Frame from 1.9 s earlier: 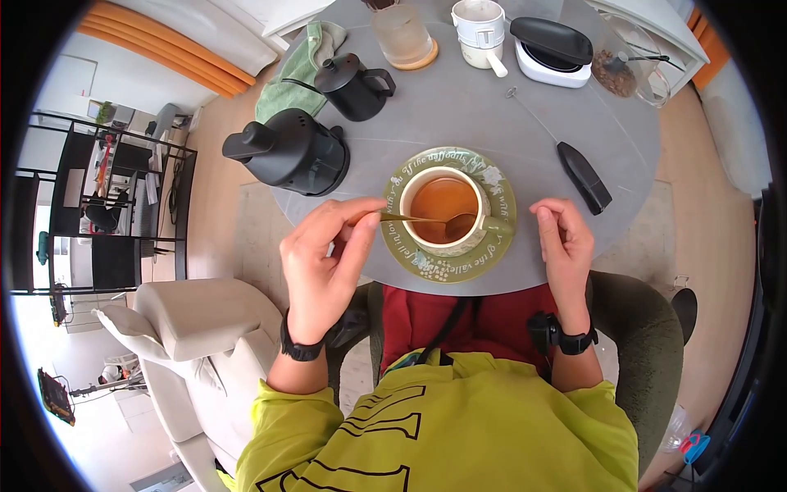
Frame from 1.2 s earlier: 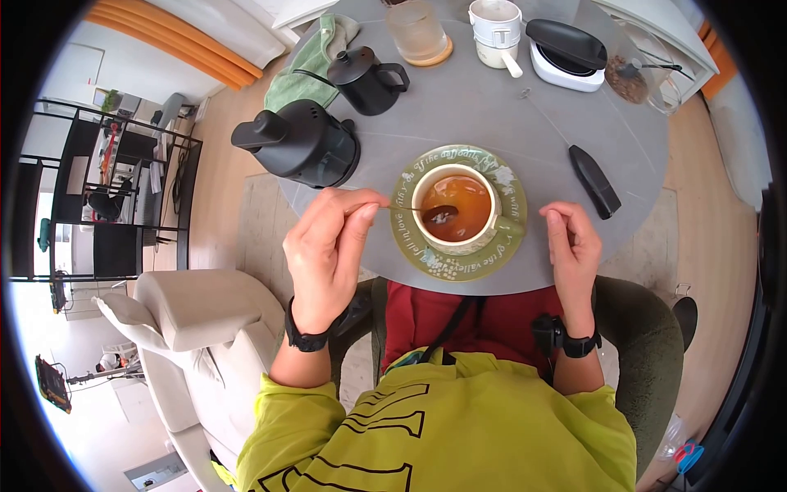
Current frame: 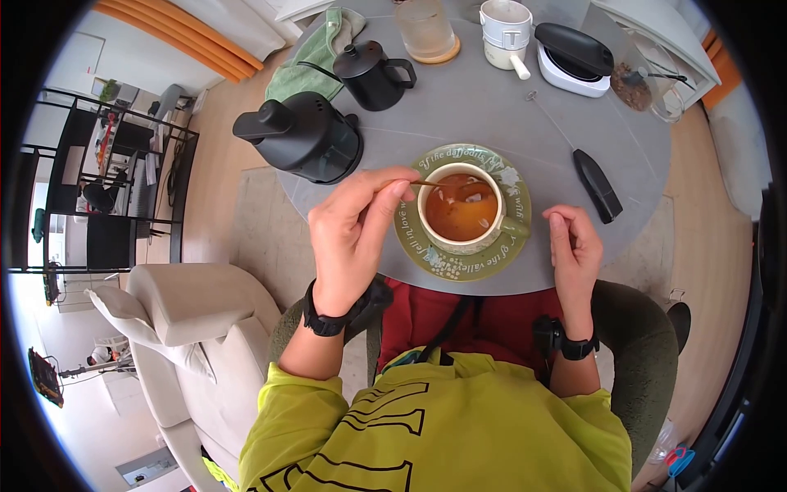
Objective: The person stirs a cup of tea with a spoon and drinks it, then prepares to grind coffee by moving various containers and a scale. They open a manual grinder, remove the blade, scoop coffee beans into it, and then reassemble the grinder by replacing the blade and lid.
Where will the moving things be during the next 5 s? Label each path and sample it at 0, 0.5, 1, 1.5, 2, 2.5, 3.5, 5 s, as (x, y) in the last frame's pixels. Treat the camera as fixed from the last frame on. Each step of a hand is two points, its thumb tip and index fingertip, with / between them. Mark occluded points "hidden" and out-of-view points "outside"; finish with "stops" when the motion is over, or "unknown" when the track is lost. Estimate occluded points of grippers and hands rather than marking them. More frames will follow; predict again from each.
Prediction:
long gold spoon: (432, 183) (414, 210) (407, 185) (432, 194) (410, 212) (410, 188) (405, 210) (399, 192)
left hand: (399, 186)/(407, 177) (381, 201)/(387, 196) (373, 186)/(384, 182) (399, 191)/(411, 182) (375, 202)/(383, 196) (376, 192)/(383, 183) (373, 200)/(381, 194) (372, 197)/(377, 189)

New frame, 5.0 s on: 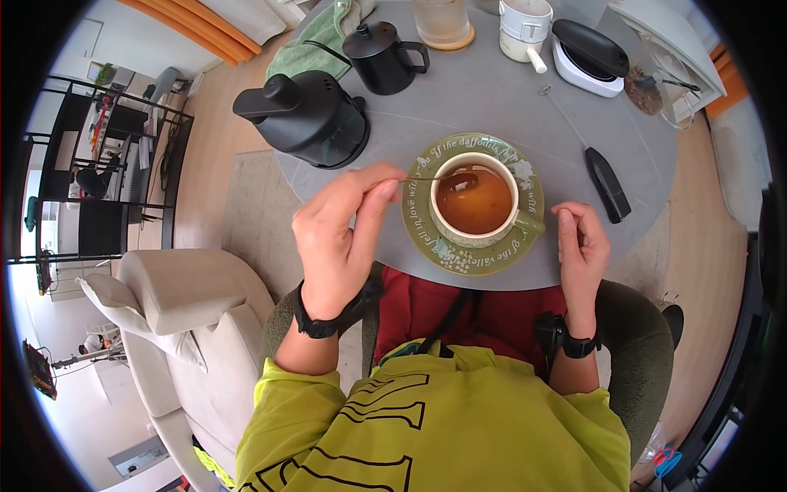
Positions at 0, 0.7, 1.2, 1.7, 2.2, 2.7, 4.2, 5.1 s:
long gold spoon: (417, 180) (434, 176) (446, 194) (420, 200) (426, 216) (418, 228) (409, 246) (399, 246)
left hand: (388, 184)/(393, 175) (402, 184)/(410, 171) (408, 191)/(419, 183) (370, 226)/(378, 212) (375, 244)/(389, 226) (374, 251)/(385, 232) (380, 274)/(386, 246) (370, 269)/(381, 248)

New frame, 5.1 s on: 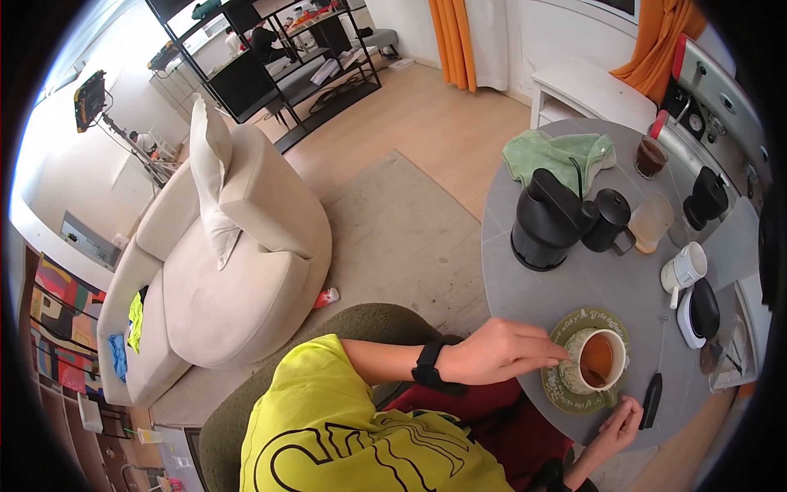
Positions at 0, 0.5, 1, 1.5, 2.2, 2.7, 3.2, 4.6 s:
long gold spoon: (577, 363) (574, 346) (577, 328) (576, 310) (571, 294) stops
patterned teacup with green handle: (594, 362) (594, 362) (594, 362) (595, 361) (612, 363) (615, 371) (626, 392) (639, 361)
left hand: (549, 363)/(563, 355) (543, 333)/(562, 330) (537, 313)/(551, 310) (531, 294)/(545, 288) (528, 276)/(539, 273) (526, 274)/(537, 271) stops
right hand: (630, 401)/(623, 399) (630, 403)/(624, 396) (609, 398)/(607, 395) (614, 388)/(602, 401) (640, 398)/(615, 417) (642, 408)/(619, 419) (656, 444)/(629, 437) (667, 407)/(638, 417)

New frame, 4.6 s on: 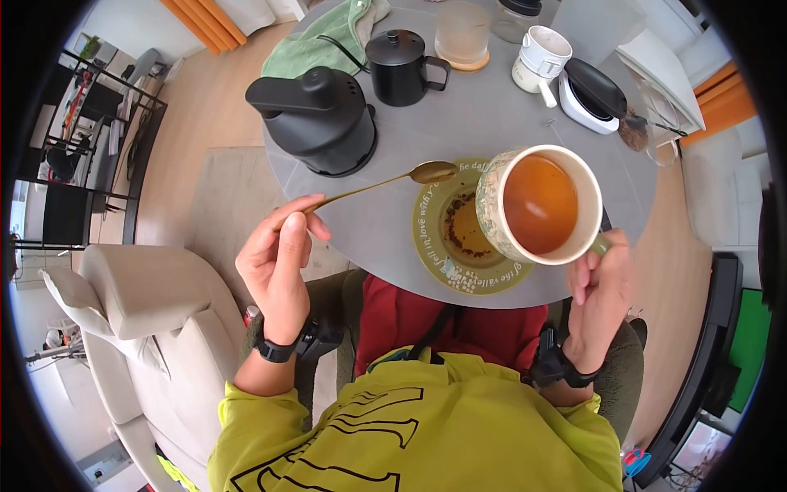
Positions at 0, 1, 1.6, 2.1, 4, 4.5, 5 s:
long gold spoon: (375, 186) (376, 189) (393, 197) (458, 222) (471, 232) (478, 201) (490, 223)
patterned teacup with green handle: (541, 205) (484, 222) (486, 223) stops
left hand: (296, 216)/(314, 195) (293, 219)/(314, 199) (307, 224)/(327, 204) (398, 232)/(410, 216) (439, 213)/(441, 211) (451, 205)/(460, 196) (462, 215)/(471, 209)
right hand: (623, 241)/(589, 265) (547, 237)/(533, 265) (543, 244)/(526, 255) (558, 247)/(553, 237) stops

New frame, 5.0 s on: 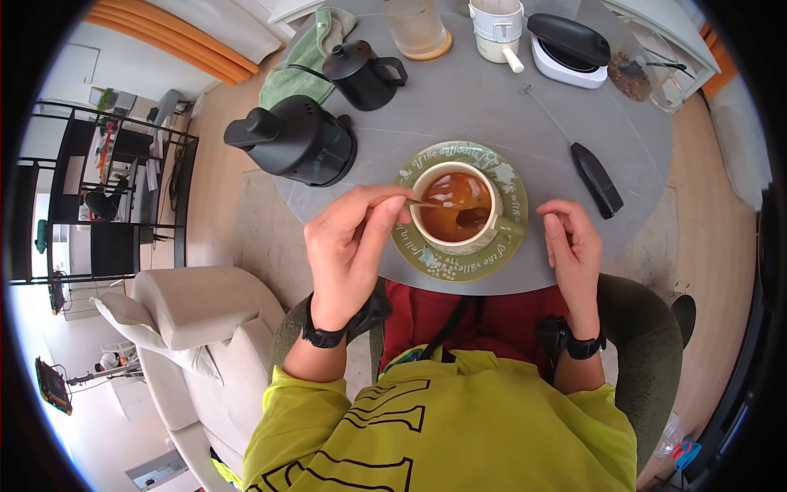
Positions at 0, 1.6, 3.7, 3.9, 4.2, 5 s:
long gold spoon: (429, 205) (428, 208) (401, 218) (418, 212) (411, 189) (418, 196)
left hand: (395, 203)/(406, 195) (389, 206)/(398, 197) (360, 209)/(366, 204) (377, 207)/(385, 203) (377, 199)/(386, 190) (382, 204)/(391, 195)

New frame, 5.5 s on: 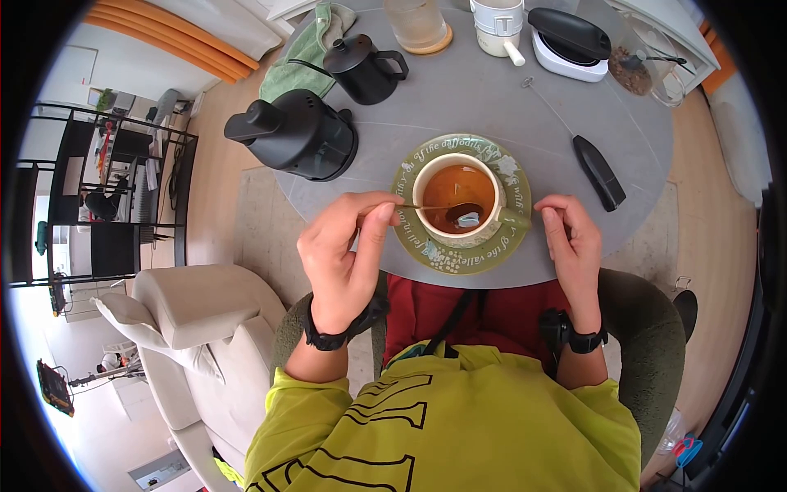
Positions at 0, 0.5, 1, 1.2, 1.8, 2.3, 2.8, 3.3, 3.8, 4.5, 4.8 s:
long gold spoon: (422, 208) (416, 195) (406, 211) (393, 214) (400, 228) (401, 230) (413, 230) (403, 233) (389, 218) (366, 202) (345, 185)
left hand: (383, 202)/(392, 198) (376, 207)/(383, 191) (354, 246)/(367, 221) (340, 258)/(349, 235) (352, 259)/(365, 240) (345, 263)/(361, 244) (364, 259)/(378, 244) (354, 260)/(368, 245) (342, 251)/(354, 235) (302, 230)/(316, 212) (274, 214)/(295, 195)
right hand: (545, 211)/(540, 210) (544, 211)/(540, 210) (544, 210)/(540, 208) (545, 207)/(540, 206) (546, 205)/(539, 207) (547, 203)/(539, 207) (547, 206)/(539, 210) (560, 206)/(550, 208) (535, 218)/(524, 208) (512, 212)/(514, 230) (523, 205)/(522, 239)

